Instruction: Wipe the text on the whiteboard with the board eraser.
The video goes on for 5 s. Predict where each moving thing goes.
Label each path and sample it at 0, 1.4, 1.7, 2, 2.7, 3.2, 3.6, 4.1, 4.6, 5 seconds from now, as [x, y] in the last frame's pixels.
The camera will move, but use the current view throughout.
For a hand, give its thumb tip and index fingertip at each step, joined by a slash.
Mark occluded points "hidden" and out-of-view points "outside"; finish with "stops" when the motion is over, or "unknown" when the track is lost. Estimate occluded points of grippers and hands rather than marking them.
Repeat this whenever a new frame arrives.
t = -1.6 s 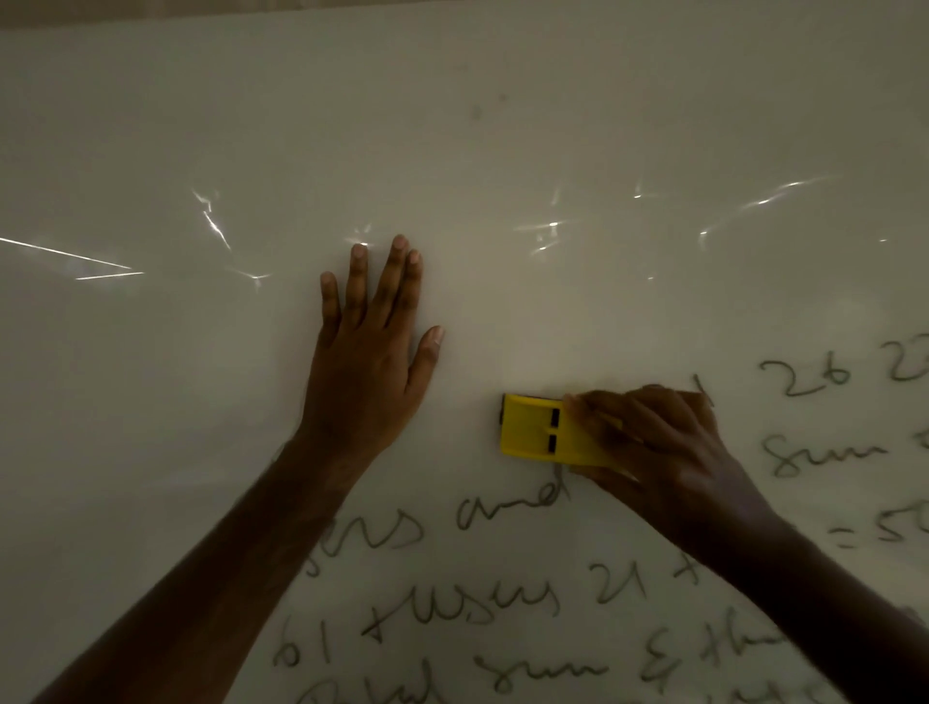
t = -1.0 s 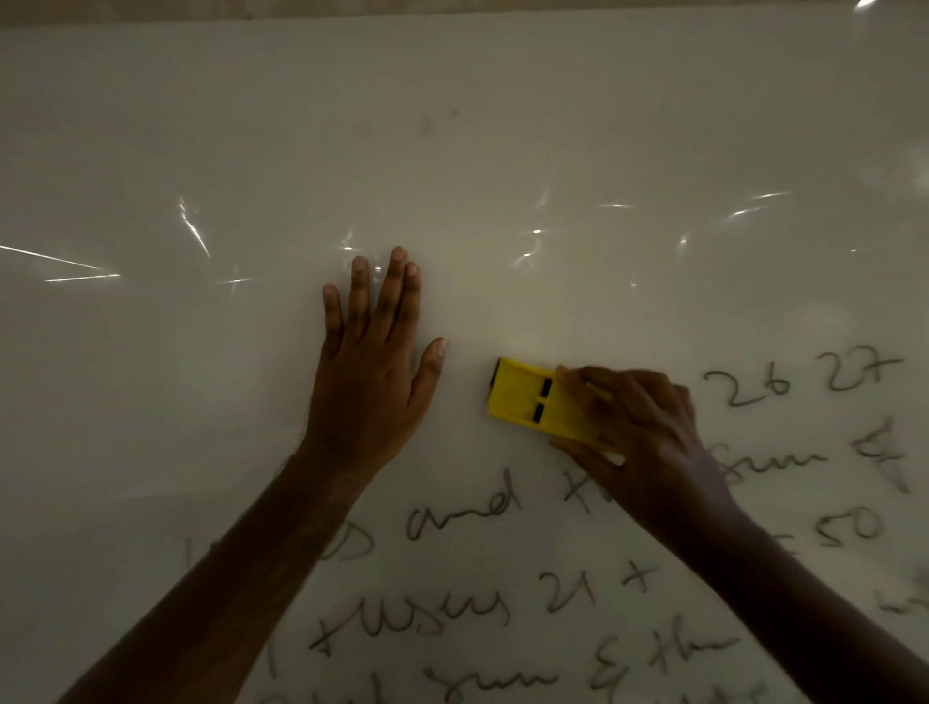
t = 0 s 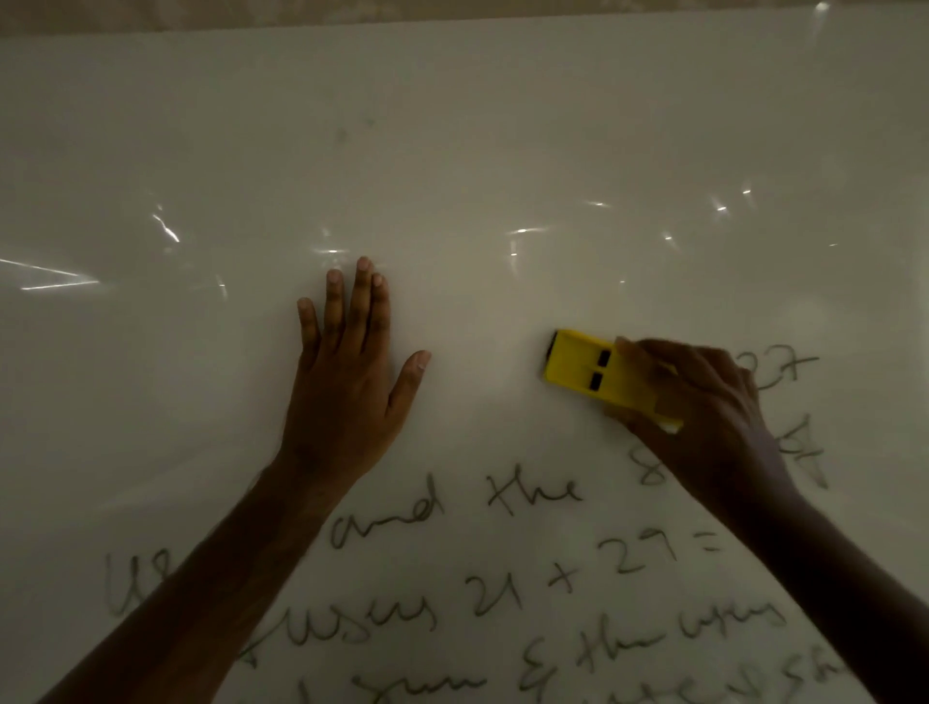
yellow board eraser: [613, 376] [674, 360] [722, 402] [736, 341] [768, 358] [799, 380] [838, 416] [837, 455] [748, 487] [660, 470]
left hand: [416, 348]/[367, 275] [535, 332]/[493, 254] [543, 334]/[503, 257] [584, 347]/[551, 267] [592, 344]/[556, 267] [593, 345]/[557, 268] [589, 348]/[560, 271] [593, 353]/[564, 273] [545, 355]/[512, 275] [519, 359]/[485, 281]
right hand: [617, 404]/[628, 341] [680, 393]/[694, 327] [739, 422]/[747, 360] [741, 377]/[762, 310] [779, 403]/[800, 335] [800, 414]/[825, 353] [834, 452]/[867, 394] [822, 487]/[863, 425] [762, 520]/[766, 454] [675, 500]/[674, 436]

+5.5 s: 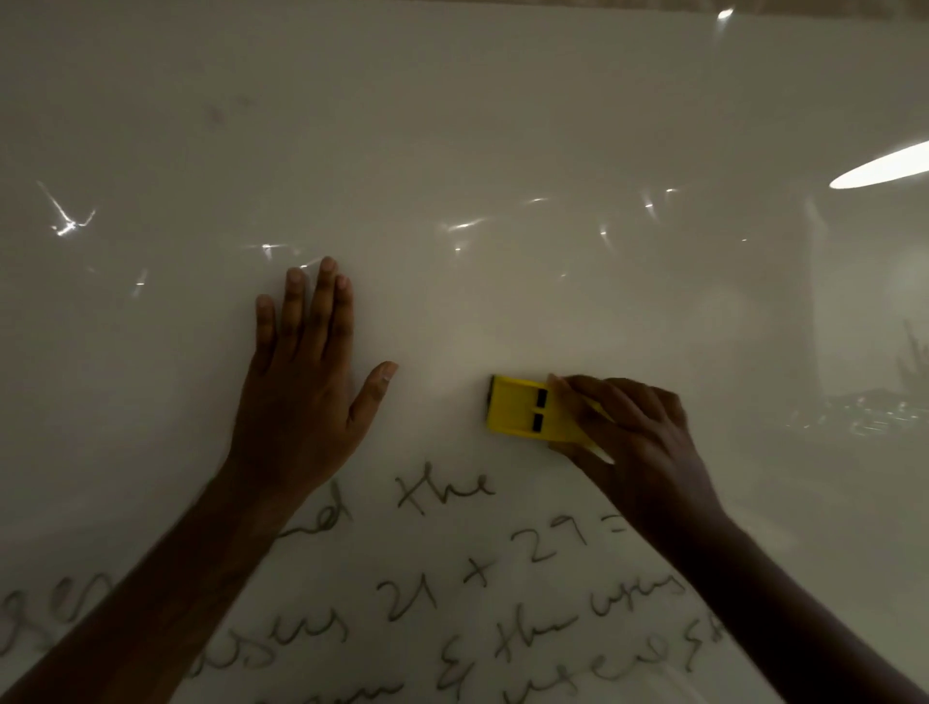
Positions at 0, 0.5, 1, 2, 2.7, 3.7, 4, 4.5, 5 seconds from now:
yellow board eraser: [552, 412] [507, 440] [476, 496] [303, 536] [291, 572] [104, 555] [169, 603] [71, 647] outside
left hand: [382, 356]/[331, 276] [319, 367]/[265, 284] [270, 380]/[220, 300] [172, 402]/[128, 321] [71, 430]/[19, 346] outside outside outside outside
right hand: [557, 445]/[557, 381] [523, 465]/[518, 401] [496, 508]/[478, 455] [334, 561]/[315, 503] [317, 593]/[290, 538] [130, 579]/[113, 510] [199, 615]/[171, 555] [110, 663]/[75, 603] [28, 662]/outside

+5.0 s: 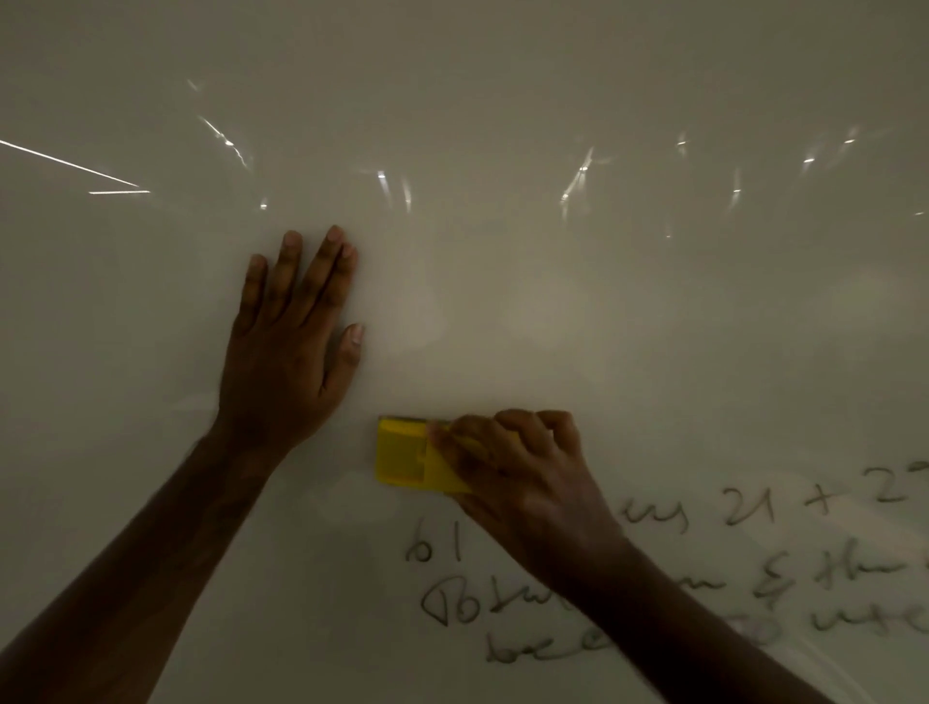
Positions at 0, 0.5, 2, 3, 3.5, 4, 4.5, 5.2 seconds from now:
yellow board eraser: [438, 456] [417, 434] [484, 555] [562, 538] [605, 503] [674, 432] [776, 454] [827, 430]
left hand: [347, 319]/[333, 246] [338, 319]/[325, 249] [331, 338]/[311, 270] [429, 380]/[394, 304] [520, 345]/[494, 266] [587, 335]/[570, 252] [611, 334]/[593, 253] [690, 342]/[651, 255]
right hand: [465, 487]/[453, 430] [436, 451]/[428, 392] [513, 556]/[489, 509] [595, 555]/[574, 505] [627, 526]/[613, 471] [688, 467]/[691, 408] [791, 476]/[799, 416] [832, 464]/[851, 402]

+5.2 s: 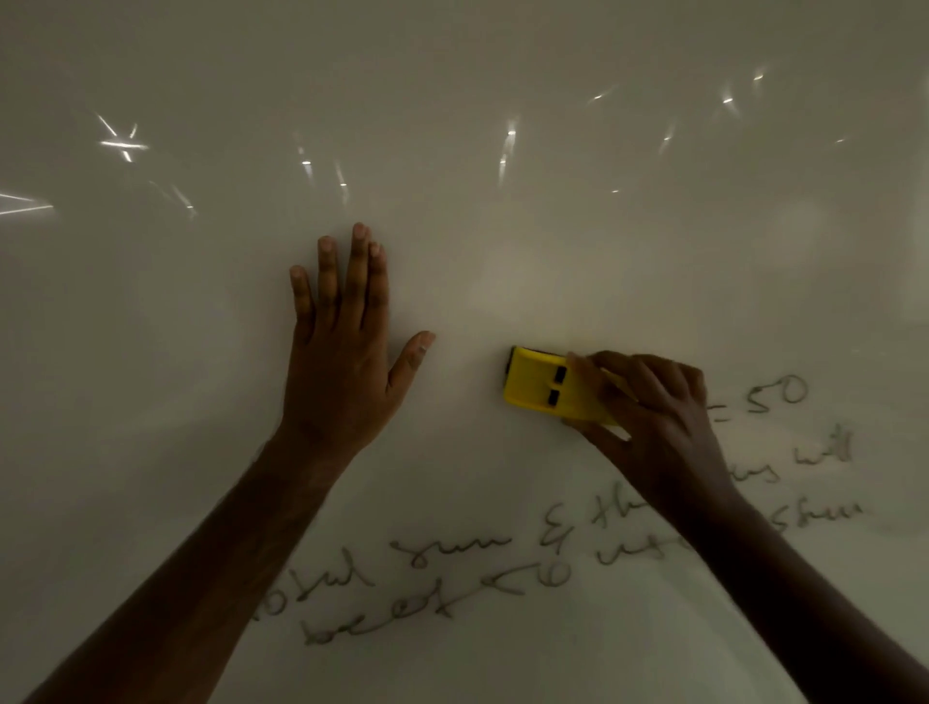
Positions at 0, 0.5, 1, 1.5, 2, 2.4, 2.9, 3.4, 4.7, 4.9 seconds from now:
yellow board eraser: [569, 389] [640, 406] [693, 420] [710, 437] [726, 426] [767, 359] [828, 363] [871, 401] [728, 459] [748, 475]
left hand: [427, 324]/[371, 245] [473, 326]/[421, 246] [522, 323]/[477, 239] [543, 320]/[499, 237] [569, 324]/[525, 237] [587, 322]/[543, 234] [600, 325]/[558, 238] [605, 330]/[569, 243] [612, 336]/[576, 249] [600, 346]/[571, 257]
right hand: [578, 420]/[583, 361] [648, 427]/[659, 374] [700, 433]/[714, 381] [722, 458]/[728, 406] [744, 447]/[760, 392] [756, 395]/[790, 339] [812, 395]/[862, 341] [848, 433]/[899, 384] [719, 489]/[754, 439] [740, 508]/[769, 451]

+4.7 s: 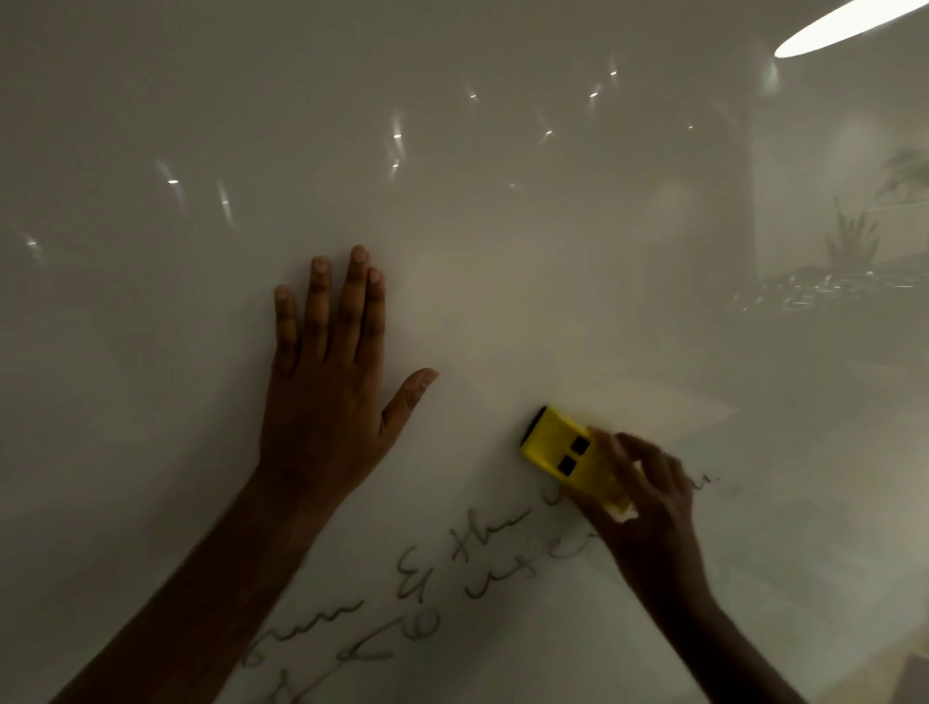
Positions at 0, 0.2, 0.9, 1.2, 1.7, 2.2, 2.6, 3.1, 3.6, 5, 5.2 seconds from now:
yellow board eraser: [579, 460] [599, 473] [593, 464] [513, 507] [457, 504] [438, 505] [489, 532] [429, 598] [349, 649] [164, 647] outside
left hand: [426, 357]/[365, 267] [410, 372]/[361, 277] [322, 374]/[264, 278] [318, 378]/[264, 279] [263, 396]/[199, 300] [205, 407]/[134, 314] [172, 433]/[99, 341] [106, 461]/[9, 368] [27, 495]/outside outside outside
right hand: [575, 492]/[600, 435] [596, 509]/[615, 444] [584, 492]/[607, 435] [523, 539]/[531, 479] [471, 541]/[468, 481] [452, 529]/[450, 471] [508, 553]/[491, 499] [451, 605]/[429, 561] [372, 664]/[344, 620] [197, 655]/[157, 603] outside

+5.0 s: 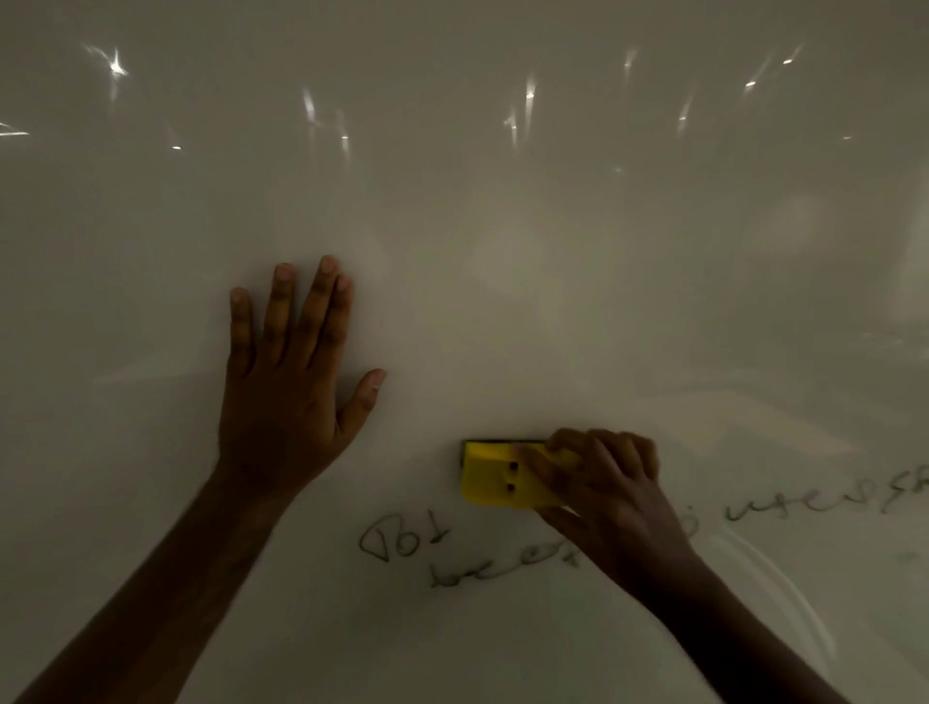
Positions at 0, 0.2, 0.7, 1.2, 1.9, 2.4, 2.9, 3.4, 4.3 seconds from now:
yellow board eraser: [523, 475] [415, 525] [395, 518] [435, 499] [450, 516] [539, 487] [591, 584] [599, 570] [717, 475]
left hand: [371, 360]/[327, 276] [365, 363]/[326, 281] [318, 417]/[277, 345] [312, 424]/[267, 354] [309, 436]/[259, 372] [341, 436]/[262, 383] [405, 419]/[339, 357] [488, 403]/[433, 333] [570, 377]/[531, 297]
right hand: [539, 490]/[528, 438] [440, 550]/[411, 496] [422, 545]/[390, 494] [458, 516]/[435, 460] [470, 536]/[447, 486] [554, 497]/[539, 447] [614, 582]/[584, 547] [622, 588]/[592, 546] [727, 485]/[718, 436]

